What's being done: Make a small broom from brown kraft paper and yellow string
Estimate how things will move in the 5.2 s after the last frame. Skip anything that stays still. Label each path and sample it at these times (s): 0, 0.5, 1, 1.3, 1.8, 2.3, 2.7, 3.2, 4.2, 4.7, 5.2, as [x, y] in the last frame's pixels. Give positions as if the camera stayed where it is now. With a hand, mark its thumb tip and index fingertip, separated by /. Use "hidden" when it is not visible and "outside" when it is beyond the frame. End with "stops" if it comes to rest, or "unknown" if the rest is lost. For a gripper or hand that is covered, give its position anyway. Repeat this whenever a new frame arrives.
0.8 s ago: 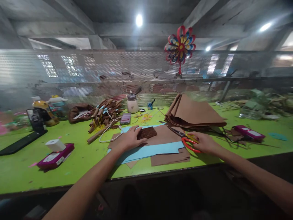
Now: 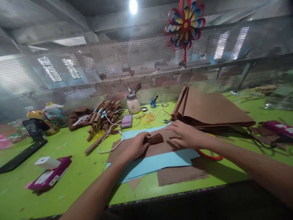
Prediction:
pleated brown paper bundle: [154, 139] [149, 138] [141, 135] [127, 137] [127, 135] [133, 137] [142, 137] [88, 124] [74, 123] [123, 126] [123, 121]
length of yellow string: hidden hidden hidden hidden hidden hidden hidden hidden [131, 144] [140, 136] [136, 159]
left hand: [149, 144]/[151, 138] [150, 140]/[148, 130] [143, 132]/[147, 133] [126, 130]/[128, 130] [127, 128]/[129, 131] [139, 132]/[139, 136] [150, 138]/[147, 142] [99, 119]/[96, 119] [92, 121]/[90, 115] [137, 128]/[133, 128] [134, 122]/[133, 119]
right hand: [173, 140]/[166, 131] [159, 139]/[154, 136] [144, 145]/[143, 142] [144, 137]/[148, 139] [150, 134]/[151, 136] [152, 139]/[153, 141] [155, 140]/[154, 142] [155, 121]/[156, 126] [152, 125]/[152, 129] [144, 136]/[148, 141] outside

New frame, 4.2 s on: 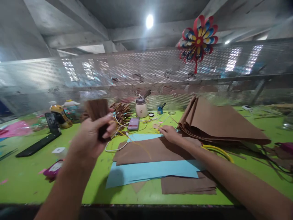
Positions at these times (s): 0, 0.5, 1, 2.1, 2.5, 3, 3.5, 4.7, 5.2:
pleated brown paper bundle: [99, 118] [137, 126] [136, 122] [143, 128] [138, 125] [136, 125] [147, 132] [161, 146] [161, 146]
length of yellow string: [140, 145] [151, 138] [147, 158] [155, 149] [149, 146] [151, 149] [164, 185] [163, 167] [162, 168]
left hand: [113, 118]/[111, 113] [149, 129]/[145, 129] [146, 124]/[145, 121] [151, 133]/[155, 130] [145, 133]/[151, 128] [143, 128]/[148, 125] [153, 129]/[155, 130] [164, 137]/[165, 148] [165, 137]/[167, 145]
right hand: [160, 130]/[159, 134] [155, 138]/[157, 144] outside [156, 150]/[148, 150] [157, 141]/[153, 141] [154, 141]/[153, 146] [151, 163]/[154, 170] [166, 128]/[165, 131] [165, 129]/[165, 132]

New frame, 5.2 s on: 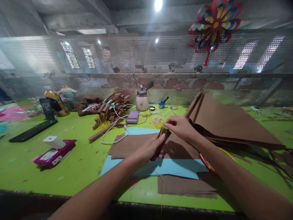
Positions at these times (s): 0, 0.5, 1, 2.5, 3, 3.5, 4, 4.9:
pleated brown paper bundle: [160, 143] [160, 143] [159, 144] [164, 138] [165, 137] [168, 134] [170, 130] [162, 143]
length of yellow string: [158, 167] [154, 167] [154, 168] [156, 166] [153, 166] [151, 169] [149, 169] [157, 173]
left hand: [165, 135]/[166, 143] [163, 134]/[167, 139] [166, 136]/[168, 143] [164, 138]/[169, 142] [164, 147]/[172, 145] [163, 146]/[167, 150] [167, 141]/[167, 139] [162, 133]/[169, 141]
right hand: [165, 125]/[165, 128] [167, 123]/[165, 123] [163, 132]/[159, 136] [168, 125]/[166, 127] [169, 122]/[166, 124] [174, 119]/[169, 120] [176, 115]/[171, 117] [166, 126]/[162, 129]

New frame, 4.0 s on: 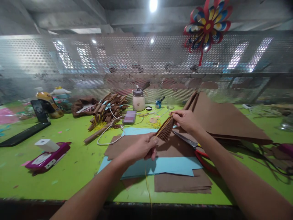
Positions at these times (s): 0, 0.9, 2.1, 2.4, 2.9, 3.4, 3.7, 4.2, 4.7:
pleated brown paper bundle: [166, 129] [158, 143] [157, 134] [154, 132] [156, 132] [156, 133] [156, 133] [154, 135] [160, 139]
length of yellow string: [146, 169] [153, 172] [147, 164] [146, 165] [147, 169] [147, 167] [147, 167] [150, 162] [159, 162]
left hand: [162, 140]/[163, 138] [158, 132]/[165, 140] [159, 132]/[161, 139] [155, 129]/[158, 136] [158, 132]/[160, 138] [159, 132]/[157, 139] [159, 132]/[157, 139] [153, 129]/[159, 136] [160, 133]/[166, 137]
right hand: [171, 115]/[167, 117] [162, 126]/[158, 128] [169, 121]/[170, 123] [165, 129]/[166, 134] [166, 116]/[162, 117] [162, 122]/[159, 125] [161, 121]/[159, 126] [161, 121]/[156, 121] [163, 122]/[158, 122]

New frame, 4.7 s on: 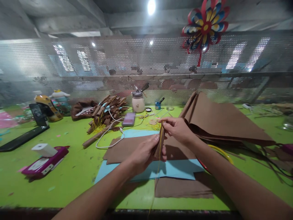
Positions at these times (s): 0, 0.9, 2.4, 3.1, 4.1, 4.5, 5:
pleated brown paper bundle: [160, 142] [155, 143] [151, 138] [149, 138] [142, 136] [140, 134] [149, 140]
length of yellow string: [159, 166] [158, 169] [145, 168] [142, 164] [140, 163] [139, 166] [145, 168]
left hand: [159, 136]/[166, 139] [158, 136]/[161, 139] [154, 132]/[158, 137] [155, 134]/[158, 133] [145, 129]/[149, 128] [144, 129]/[146, 130] [154, 133]/[157, 136]
right hand: [162, 124]/[158, 124] [158, 128]/[154, 125] [160, 130]/[154, 118] [160, 124]/[161, 132] [150, 157]/[146, 159] [147, 187]/[151, 188] [154, 126]/[153, 124]

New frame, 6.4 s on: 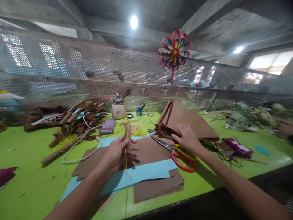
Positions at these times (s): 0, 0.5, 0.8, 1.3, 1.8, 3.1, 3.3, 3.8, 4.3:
pleated brown paper bundle: [127, 142] [130, 143] [130, 143] [132, 144] [132, 143] [133, 146] stops
scissors with red and yellow handles: [174, 152] [174, 152] [174, 152] [176, 151] [171, 158] stops
large folded kraft paper sheets: [184, 122] [184, 122] [184, 122] [184, 122] [184, 122] [184, 122] [184, 122] [177, 118] [192, 104]
left hand: [131, 140]/[133, 139] [136, 143]/[135, 144] [136, 143]/[136, 144] [138, 144]/[138, 145] [137, 144]/[137, 144] [137, 145]/[138, 148] stops
right hand: [173, 135]/[174, 129] [163, 132]/[165, 129] [162, 126]/[164, 128] [183, 154]/[180, 152] [179, 166]/[171, 160] [174, 138]/[178, 144] [173, 140]/[169, 130] [170, 123]/[168, 122] [201, 104]/[198, 101]

